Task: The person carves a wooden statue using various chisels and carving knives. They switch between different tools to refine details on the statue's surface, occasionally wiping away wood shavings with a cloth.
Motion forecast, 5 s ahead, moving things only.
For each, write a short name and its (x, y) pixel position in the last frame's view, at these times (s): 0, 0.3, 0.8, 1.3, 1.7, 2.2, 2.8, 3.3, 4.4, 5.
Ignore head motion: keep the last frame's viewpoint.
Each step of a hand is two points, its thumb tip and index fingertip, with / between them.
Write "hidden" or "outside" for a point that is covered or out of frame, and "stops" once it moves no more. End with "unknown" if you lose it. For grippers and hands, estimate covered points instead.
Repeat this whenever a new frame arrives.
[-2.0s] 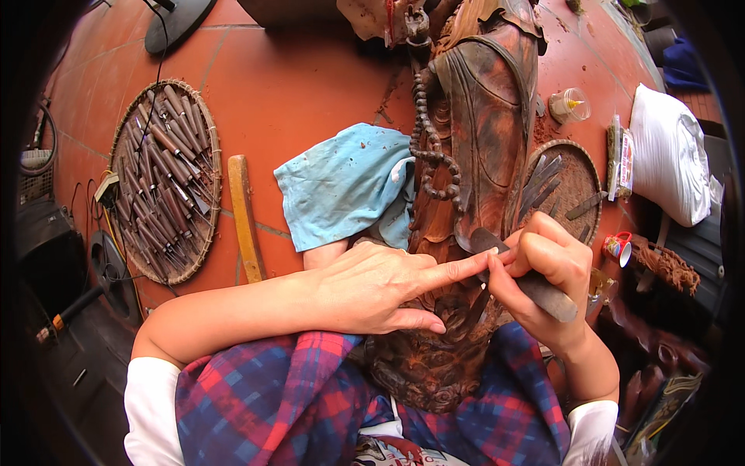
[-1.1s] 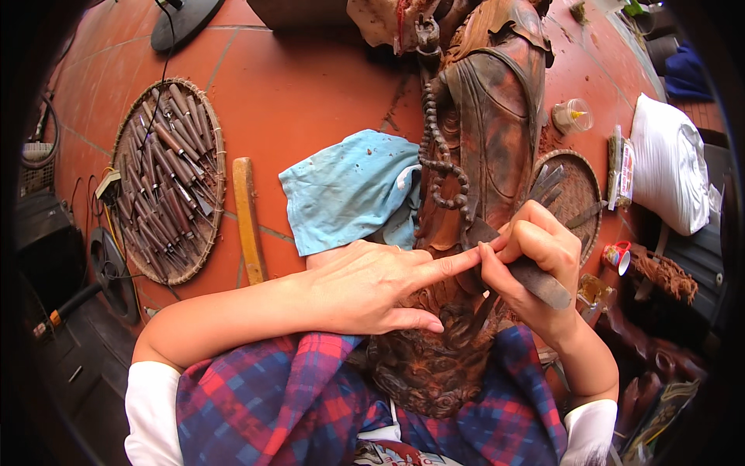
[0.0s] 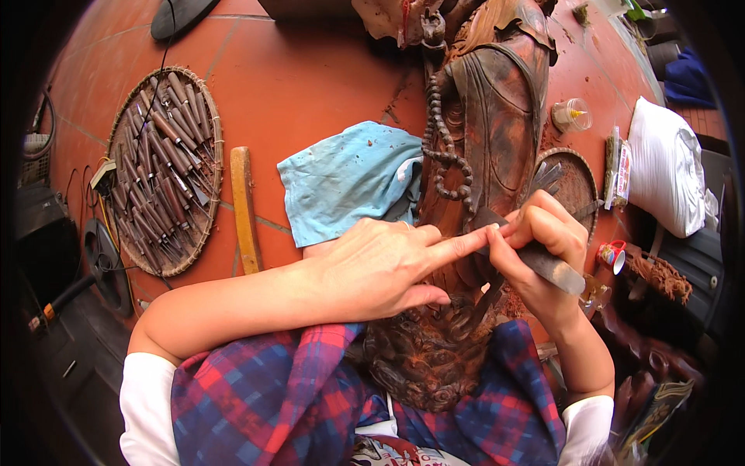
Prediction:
short rounded steel scraper: (530, 252) (533, 248) (528, 255) (522, 261) (525, 271) (523, 270) (539, 264) (542, 265) (533, 271) (535, 256)
left hand: (435, 308)/(486, 238) (443, 304)/(490, 229) (441, 308)/(490, 234) (440, 307)/(482, 229) (441, 307)/(483, 230) (438, 313)/(490, 230) (449, 323)/(494, 238) (451, 322)/(498, 239) (440, 333)/(484, 249) (438, 324)/(485, 239)

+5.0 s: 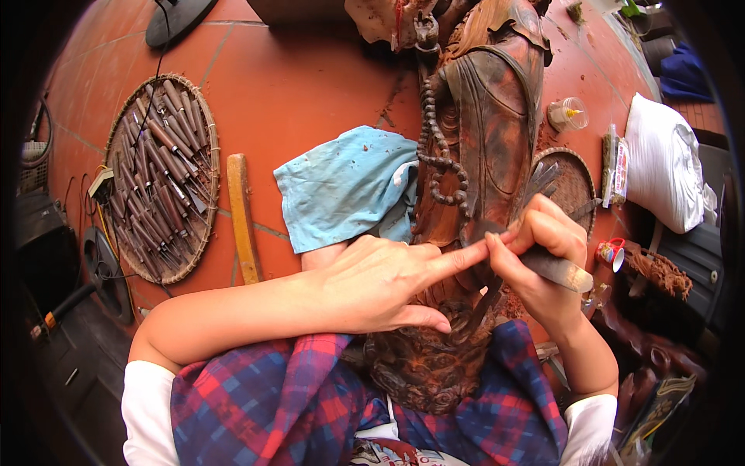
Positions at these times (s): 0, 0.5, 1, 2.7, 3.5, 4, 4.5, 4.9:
short rounded steel scraper: (532, 257) (534, 266) (532, 272) (589, 288) (570, 302) (569, 307) (568, 303) (567, 299)
left hand: (436, 326)/(481, 241) (431, 333)/(477, 251) (441, 339)/(482, 246) (421, 337)/(481, 261) (326, 311)/(329, 284) (328, 308)/(329, 281) (331, 299)/(332, 273) (320, 297)/(319, 271)
right hand: (492, 239)/(517, 252) (493, 246)/(517, 259) (493, 248)/(516, 260) (548, 273)/(573, 286) (550, 303)/(552, 295) (549, 320)/(551, 308) (563, 307)/(558, 297) (560, 309)/(558, 296)

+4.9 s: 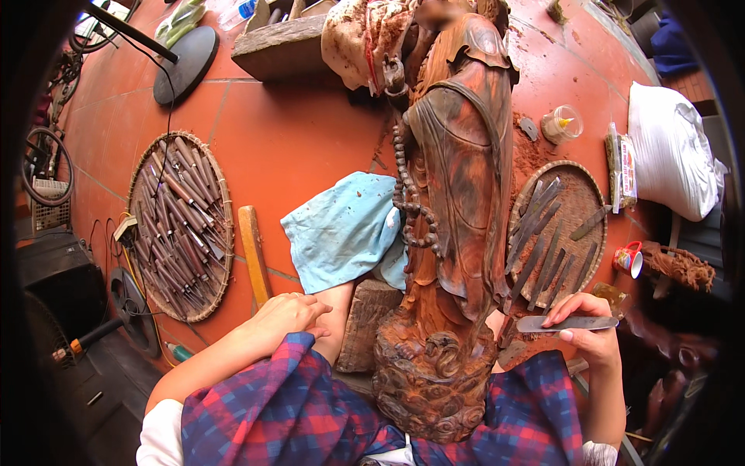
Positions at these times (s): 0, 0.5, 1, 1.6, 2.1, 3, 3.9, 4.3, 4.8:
short rounded steel scraper: (567, 324) (584, 307) (560, 266) (560, 244) (565, 251) (559, 286) hidden hidden hidden
long wide tapered steel blade: (544, 268) (544, 268) (544, 268) (544, 268) (544, 268) (544, 268) (606, 254) (623, 279) (465, 368)
left hand: (326, 335)/(327, 311) (321, 332)/(318, 307) (311, 327)/(315, 303) (307, 322)/(315, 298) (318, 326)/(324, 301) (319, 321)/(322, 296) (359, 298)/(366, 275) (398, 276)/(416, 242) (397, 336)/(438, 265)
right hand: (560, 335)/(558, 322) (581, 305)/(569, 306) (559, 264)/(560, 265) (558, 247)/(562, 245) (563, 252)/(565, 253) (559, 277)/(563, 280) (606, 247)/(605, 252) (671, 264)/(632, 206) (459, 299)/(480, 315)

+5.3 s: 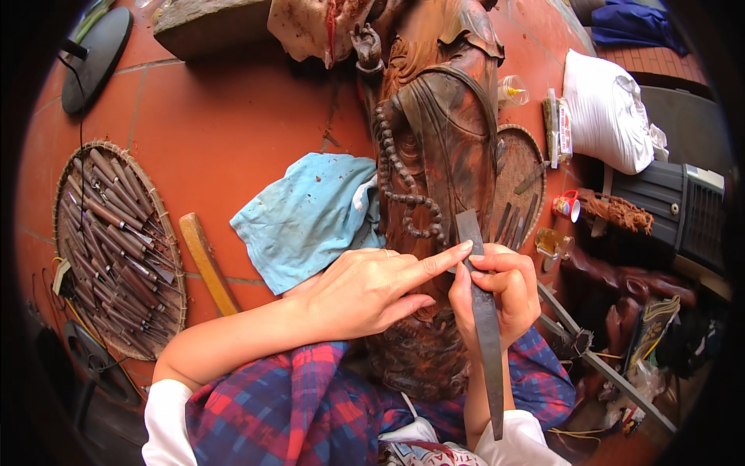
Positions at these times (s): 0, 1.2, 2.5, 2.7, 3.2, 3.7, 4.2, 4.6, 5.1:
long wide tapered steel blade: (484, 317) (487, 319) (473, 316) (477, 302) (484, 309) (486, 327) (480, 332) (465, 325) (479, 315)
left hand: (424, 307)/(467, 244) (423, 299)/(455, 230) (425, 294)/(460, 223) (423, 287)/(457, 215) (429, 295)/(462, 220) (425, 309)/(463, 235) (421, 311)/(460, 242) (417, 311)/(459, 244) (429, 301)/(461, 227)
right hand: (460, 264)/(478, 283) (453, 250)/(471, 262) (451, 251)/(464, 266) (451, 243)/(464, 259) (457, 250)/(469, 266) (456, 265)/(469, 280) (453, 268)/(467, 286) (449, 269)/(462, 290) (453, 257)/(469, 270)

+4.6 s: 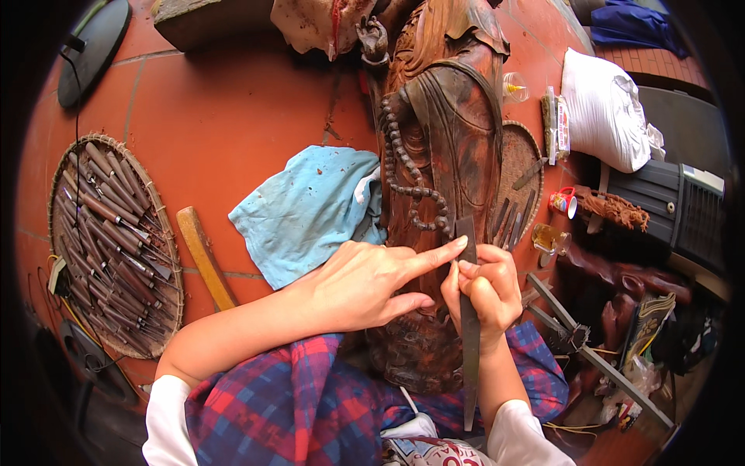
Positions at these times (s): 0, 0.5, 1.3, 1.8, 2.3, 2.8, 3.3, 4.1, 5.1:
long wide tapered steel blade: (469, 318) (483, 308) (517, 290) (521, 320) (489, 316) (488, 318) (521, 309) (590, 257) (499, 224)
left hand: (421, 304)/(464, 237) (434, 294)/(466, 220) (442, 292)/(473, 209) (439, 314)/(478, 238) (434, 318)/(467, 240) (432, 316)/(465, 238) (433, 314)/(471, 239) (371, 339)/(389, 305) (329, 349)/(329, 321)
right hand: (453, 262)/(467, 283) (458, 250)/(474, 264) (471, 235)/(489, 247) (473, 262)/(491, 277) (462, 261)/(479, 276) (458, 260)/(474, 274) (469, 261)/(492, 275) (571, 253)/(559, 213) (486, 239)/(495, 237)

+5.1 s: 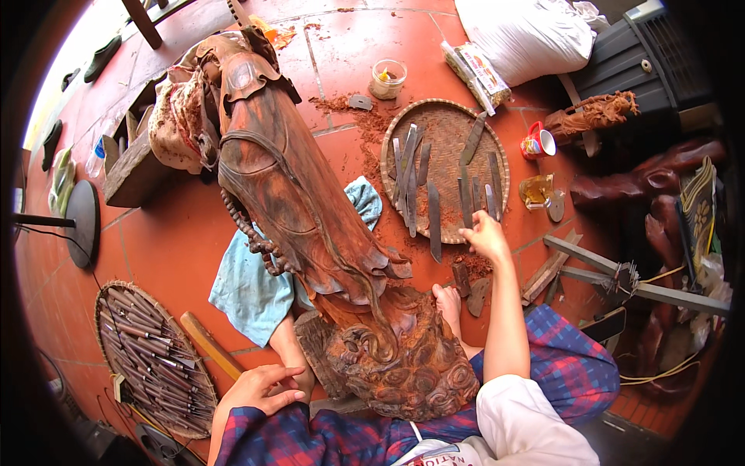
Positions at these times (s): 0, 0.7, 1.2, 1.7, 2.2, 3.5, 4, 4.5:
long wide tapered steel blade: (467, 207) hidden hidden (430, 215) stops
narrow flat steel blade: hidden (410, 189) (410, 191) (462, 169) (385, 308) (365, 321) (370, 325) (361, 332)
left hand: (301, 395)/(301, 371) (290, 385)/(290, 371) (285, 386)/(284, 370) (280, 371)/(275, 347) (337, 347)/(321, 279) (321, 335)/(311, 269) (335, 351)/(316, 271) (337, 353)/(317, 274)
right hand: (461, 230)/(473, 222) (408, 179)/(411, 178) (405, 173)/(410, 177) (462, 144)/(457, 152) (345, 295)/(345, 275) (330, 283)/(342, 288) (331, 284)/(341, 292) (326, 291)/(334, 293)

